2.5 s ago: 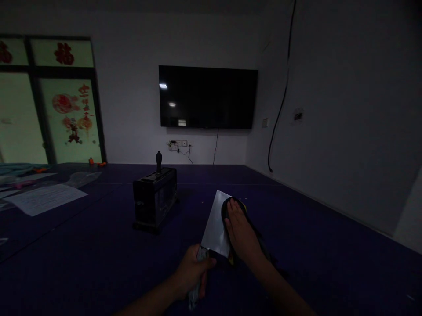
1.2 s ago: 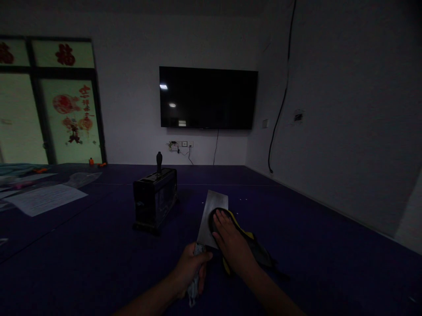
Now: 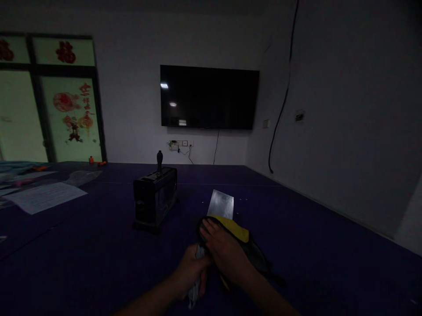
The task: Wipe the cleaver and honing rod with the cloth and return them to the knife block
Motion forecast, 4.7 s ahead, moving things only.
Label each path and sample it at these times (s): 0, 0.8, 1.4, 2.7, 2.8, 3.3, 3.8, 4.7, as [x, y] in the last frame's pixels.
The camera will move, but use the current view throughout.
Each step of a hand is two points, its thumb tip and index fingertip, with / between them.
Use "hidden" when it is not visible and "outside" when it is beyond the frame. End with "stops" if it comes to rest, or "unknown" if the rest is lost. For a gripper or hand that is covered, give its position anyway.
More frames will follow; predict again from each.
steel cleaver with patterned handle: [218, 212] [200, 226] [207, 232] [209, 236] [209, 236] [209, 236] [217, 244] [214, 235]
yellow and gray cloth: [240, 239] [229, 265] [229, 258] [241, 238] [241, 238] [241, 241] [263, 237] [232, 247]
left hand: [216, 256]/[213, 262] [207, 245]/[202, 258] [212, 252]/[206, 256] [218, 260]/[213, 259] [218, 260]/[213, 259] [217, 259]/[213, 259] [226, 270]/[220, 265] [220, 265]/[214, 262]
right hand: [211, 245]/[198, 231] [218, 246]/[205, 235] [225, 231]/[216, 219] [215, 232]/[213, 211] [215, 232]/[214, 211] [218, 232]/[215, 213] [228, 214]/[229, 195] [237, 224]/[241, 206]

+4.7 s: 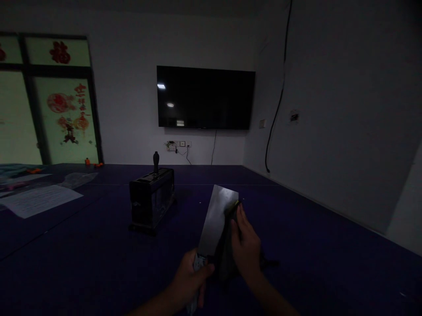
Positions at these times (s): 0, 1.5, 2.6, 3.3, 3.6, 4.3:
steel cleaver with patterned handle: [210, 235] [201, 226] [214, 217] [214, 217] [209, 221] [205, 222]
yellow and gray cloth: [228, 248] [225, 263] [225, 260] [221, 262] stops
left hand: [216, 265]/[210, 263] [207, 250]/[201, 253] [208, 257]/[205, 246] [212, 260]/[207, 259] [204, 249]/[203, 258] [193, 239]/[202, 253]
right hand: [233, 224]/[237, 205] [212, 234]/[210, 235] [219, 230]/[217, 231] [216, 232]/[215, 234] [213, 235]/[211, 236] [212, 236]/[211, 237]

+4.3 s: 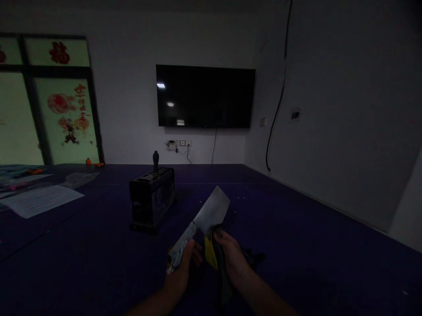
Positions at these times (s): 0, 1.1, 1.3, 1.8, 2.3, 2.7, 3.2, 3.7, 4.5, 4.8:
steel cleaver with patterned handle: [204, 220] [194, 187] [171, 163] [160, 154] [165, 146] [166, 145] [166, 145] [165, 146] [167, 153] [169, 157]
yellow and gray cloth: [220, 262] [227, 247] [225, 249] [220, 246] [224, 251] stops
left hand: [193, 238]/[201, 252] [181, 168]/[184, 181] [162, 156]/[169, 168] [155, 147]/[158, 156] [168, 133]/[165, 139] [171, 133]/[167, 139] [171, 133]/[167, 138] [168, 134]/[165, 140] [175, 140]/[171, 140] [175, 151]/[170, 144]
right hand: [212, 234]/[211, 235] [230, 219]/[227, 220] [229, 221]/[226, 221] [225, 221]/[223, 222] [227, 221]/[226, 223] stops

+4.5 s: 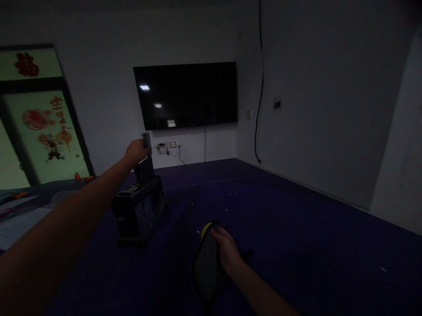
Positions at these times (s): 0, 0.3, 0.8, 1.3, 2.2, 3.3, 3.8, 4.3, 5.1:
yellow and gray cloth: [207, 262] [207, 261] [207, 260] [206, 261] [206, 261] [203, 267] [195, 270] [198, 269] [194, 275]
honing rod with black handle: [132, 177] [132, 177] [132, 177] [132, 177] hidden [85, 151] [189, 231] [202, 235] [192, 234]
left hand: [149, 150]/[146, 150] [152, 161]/[147, 153] [151, 167]/[149, 163] [155, 166]/[144, 154] unknown
right hand: [210, 229]/[210, 230] [210, 229]/[211, 228] [211, 229]/[211, 229] [210, 229]/[211, 229] [209, 231]/[210, 231] [206, 232]/[206, 232] [199, 236]/[194, 235] [201, 234]/[199, 236] [187, 250]/[189, 242]

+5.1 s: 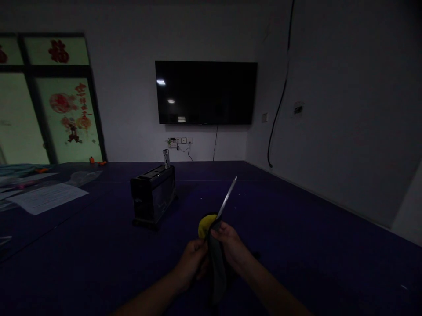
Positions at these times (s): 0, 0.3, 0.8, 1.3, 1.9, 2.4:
honing rod with black handle: [218, 217] [219, 217] [219, 217] [218, 218] [218, 221] [228, 219]
left hand: [210, 240]/[209, 257] [210, 241]/[208, 260] [212, 240]/[211, 263] [211, 241]/[211, 263] [212, 240]/[208, 264] [218, 245]/[217, 266]
right hand: [210, 232]/[209, 226] [210, 233]/[209, 229] [211, 232]/[210, 232] [214, 225]/[211, 235] [219, 221]/[215, 218] [225, 214]/[220, 223]

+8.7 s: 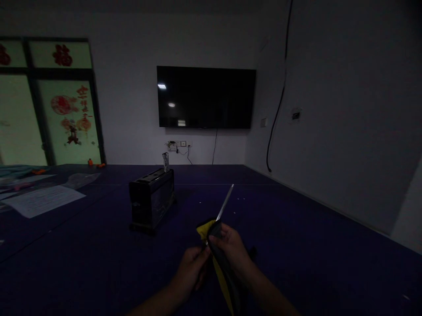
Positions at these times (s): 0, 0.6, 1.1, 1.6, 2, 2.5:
yellow and gray cloth: [222, 263] [219, 261] [219, 262] [218, 263] [218, 264] [232, 250]
honing rod with black handle: [216, 224] [215, 222] [214, 222] [208, 225] [216, 225] [225, 236]
left hand: [208, 246]/[206, 267] [210, 247]/[207, 263] [209, 247]/[207, 263] [206, 243]/[209, 256] [211, 248]/[211, 264] [218, 256]/[213, 273]
right hand: [208, 239]/[208, 231] [207, 236]/[206, 231] [207, 235]/[208, 234] [208, 235]/[208, 236] [208, 234]/[208, 239] [234, 212]/[230, 217]

